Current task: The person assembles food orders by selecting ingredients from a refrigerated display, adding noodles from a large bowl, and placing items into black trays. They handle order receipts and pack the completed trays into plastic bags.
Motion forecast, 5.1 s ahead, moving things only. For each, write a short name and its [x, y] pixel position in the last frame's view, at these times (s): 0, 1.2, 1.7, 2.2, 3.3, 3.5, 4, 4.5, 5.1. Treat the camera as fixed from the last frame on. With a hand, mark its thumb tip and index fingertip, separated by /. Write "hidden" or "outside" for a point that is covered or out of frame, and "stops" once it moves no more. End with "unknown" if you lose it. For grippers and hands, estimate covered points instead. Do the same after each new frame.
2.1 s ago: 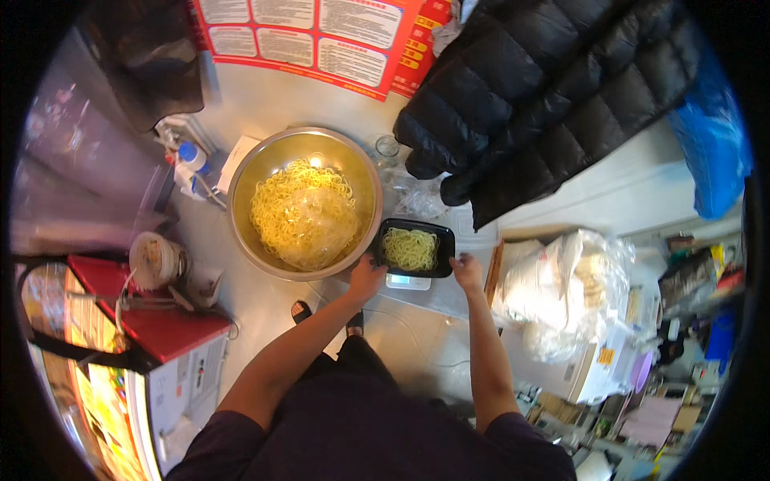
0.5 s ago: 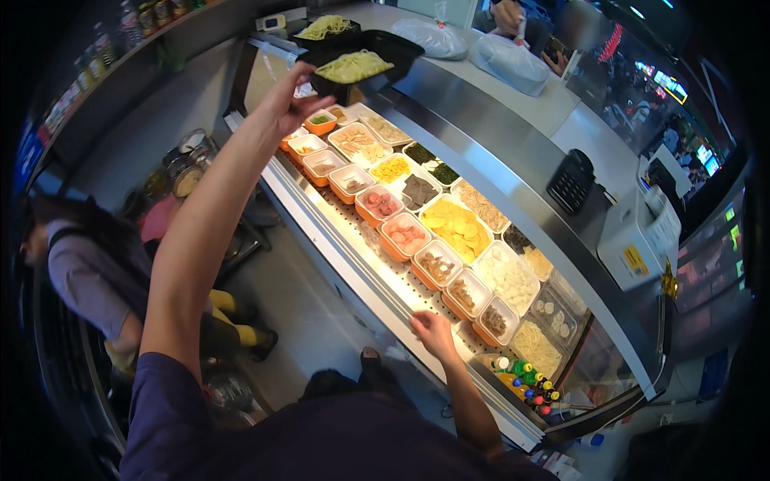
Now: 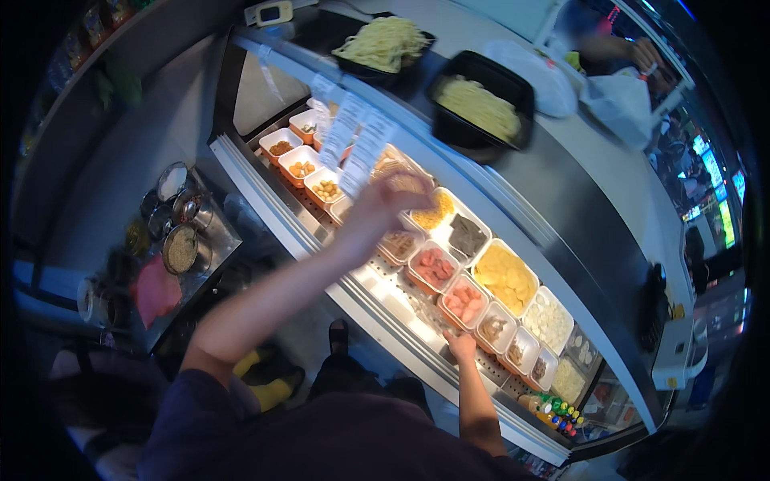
left hand: [422, 199]/[420, 196] [436, 304]/[437, 299] [440, 303]/[438, 302] [440, 302]/[438, 303] [446, 296]/[444, 270] [416, 145]/[413, 139] [447, 106]/[432, 113] [459, 103]/[445, 110] [464, 103]/[443, 104]
right hand: [445, 331]/[457, 334] [461, 293]/[449, 283] [471, 287]/[462, 273] [472, 277]/[456, 257] [479, 278]/[462, 265] [481, 301]/[469, 297] [469, 323]/[462, 323] [461, 318]/[455, 318] [458, 320]/[452, 319]

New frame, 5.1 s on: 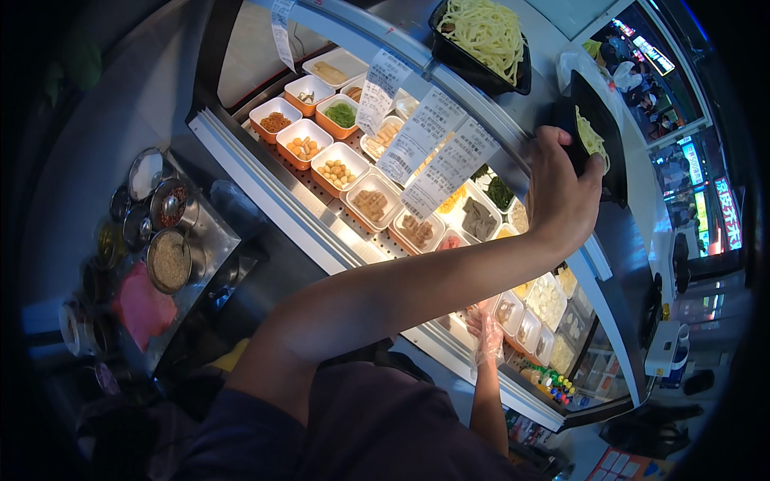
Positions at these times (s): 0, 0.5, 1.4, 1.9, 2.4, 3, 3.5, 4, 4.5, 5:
black tray of noodles: [591, 138] [593, 140] [421, 297] [343, 286] [338, 235] [356, 230] [394, 232] [369, 229] [356, 225] [355, 225]
left hand: [595, 157]/[566, 142] [592, 143]/[581, 149] [352, 336]/[367, 314] [313, 337]/[313, 312] [305, 277]/[308, 259] [322, 263]/[321, 256] [370, 248]/[372, 238] [351, 247]/[353, 229] [338, 252]/[341, 234] [337, 251]/[340, 234]
right hand: [487, 314]/[480, 312] [480, 310]/[474, 307] [442, 269]/[443, 263] [389, 225]/[387, 225] [414, 231]/[416, 231] [423, 229]/[422, 224] [437, 215]/[431, 199] [421, 232]/[420, 227] [415, 235]/[412, 232] [412, 237]/[411, 231]

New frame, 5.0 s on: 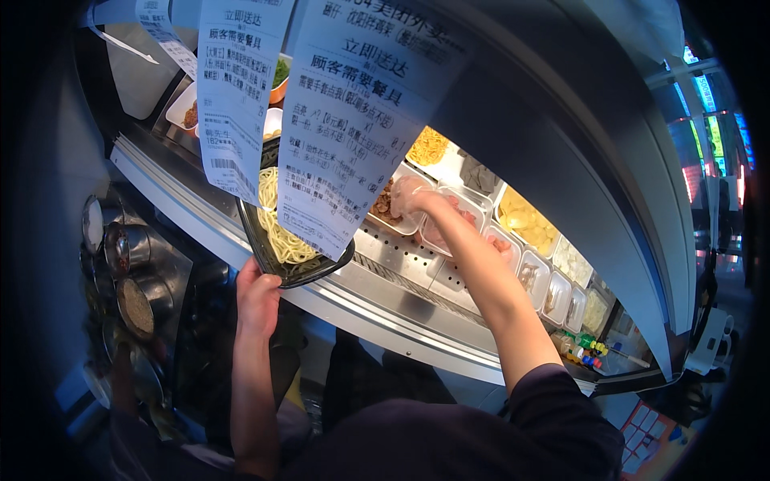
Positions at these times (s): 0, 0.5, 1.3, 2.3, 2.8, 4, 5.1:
black tray of noodles: [289, 234] [355, 236] [307, 241] [263, 256] [268, 259] [287, 202] [242, 169]
brown meat pieces: hidden [374, 218] hidden [261, 235] [271, 235] [286, 184] [238, 155]
brown meat pieces: [397, 196] [366, 211] [292, 248] [249, 279] [257, 290] [273, 241] [237, 214]
left hand: [274, 277]/[277, 248] [311, 273]/[315, 249] [279, 282]/[281, 256] [245, 318]/[245, 284] [247, 318]/[251, 286] [271, 269]/[261, 266] [239, 243]/[230, 236]
right hand: [394, 208]/[392, 199] [382, 180]/[383, 170] [389, 206]/[386, 194] [322, 182]/[320, 170] [385, 222]/[388, 223] [407, 107]/[414, 97] [397, 129]/[403, 124]

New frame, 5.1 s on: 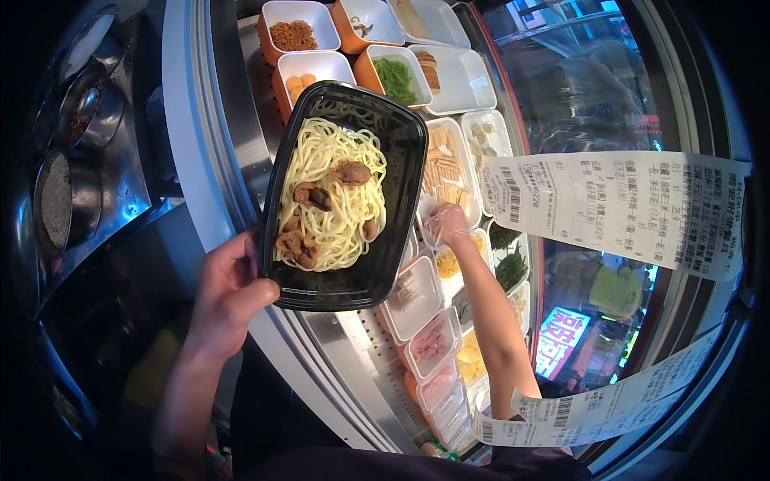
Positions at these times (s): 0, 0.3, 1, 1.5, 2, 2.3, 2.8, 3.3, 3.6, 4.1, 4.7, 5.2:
black tray of noodles: [343, 196] [337, 197] [345, 203] [393, 186] [396, 197] [375, 168] [375, 176] [386, 189] [373, 178] [382, 184] [382, 182] [386, 197]
brown meat pieces: [351, 174] [343, 173] [349, 181] [401, 167] [396, 155] [394, 146] [391, 156] [392, 155] [392, 154] [401, 161] [405, 164] [359, 166]
brown meat pieces: [295, 247] [289, 246] [295, 249] [357, 208] [368, 216] [336, 194] [339, 195] [353, 210] [339, 202] [348, 207] [351, 206] [355, 220]
bunch of enoki mushrooms: hidden [449, 201] [448, 196] [448, 198] [407, 200] [387, 166] [385, 175] [398, 196] [388, 187] [394, 192] [394, 190] [394, 185]
bunch of enoki mushrooms: hidden hidden hidden hidden hidden hidden hidden hidden hidden [448, 213] [425, 221] [387, 203]
left hand: [275, 287]/[267, 268] [268, 289]/[272, 259] [278, 288]/[275, 270] [340, 230]/[320, 228] [349, 227]/[330, 225] [314, 217]/[294, 213] [323, 215]/[305, 210] [330, 231]/[311, 224] [314, 233]/[297, 227] [319, 231]/[301, 226] [326, 229]/[308, 223] [330, 238]/[313, 233]
right hand: [430, 216]/[437, 215] [449, 213]/[457, 211] [440, 210]/[444, 208] [437, 207]/[440, 212] [453, 205]/[455, 197] [424, 223]/[427, 222] [432, 201]/[437, 207] [439, 206]/[442, 206] [424, 206]/[432, 204] [453, 210]/[448, 207] [423, 209]/[427, 204] [442, 210]/[453, 188]

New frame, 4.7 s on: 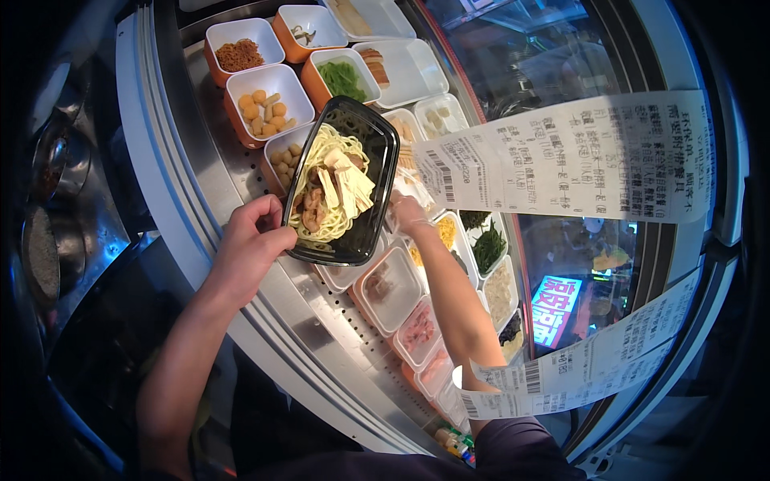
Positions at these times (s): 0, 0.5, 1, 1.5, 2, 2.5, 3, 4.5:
black tray of noodles: [340, 182] [346, 194] [256, 217] [239, 233] [188, 297] [648, 475] [690, 308] [690, 308]
black tray with heaped noodles: hidden hidden hidden hidden [710, 176] [710, 176] [703, 149] hidden
brown meat pieces: [356, 161] [312, 171] [264, 184] [242, 198] hidden hidden hidden hidden
brown meat pieces: [312, 210] [318, 222] [234, 275] [217, 288] hidden hidden hidden hidden
bunch of enoki mushrooms: [354, 188] [353, 181] [268, 207] [251, 223] [209, 296] outside [691, 310] [691, 310]
bunch of enoki mushrooms: [395, 212] [348, 200] [251, 240] [234, 254] [177, 330] hidden [688, 322] [688, 322]
left hand: [292, 236]/[275, 234] [298, 244]/[281, 242] [209, 313]/[206, 283] [199, 325]/[194, 300] [121, 407]/[105, 329] unknown
right hand: [390, 201]/[394, 195] [401, 198]/[410, 176] [426, 184]/[435, 181] [417, 208]/[425, 200] [438, 284]/[435, 275] [436, 424]/[441, 421] [457, 443]/[462, 441] [350, 387]/[344, 373]

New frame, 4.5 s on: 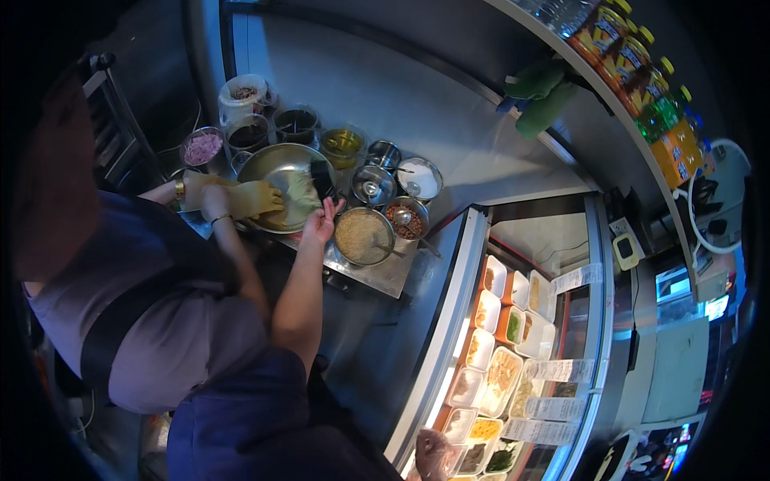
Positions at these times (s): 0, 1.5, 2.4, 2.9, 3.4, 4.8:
black tray with heaped noodles: [320, 180] [131, 342] hidden hidden hidden hidden
left hand: [322, 210]/[329, 198] [131, 373]/[125, 357] [333, 430]/[339, 429] [438, 429]/[435, 428] [459, 400]/[457, 399] unknown
right hand: [422, 435]/[420, 431] [314, 410]/[319, 407] [375, 468]/[350, 441] [466, 460]/[449, 434] outside/[425, 474] unknown

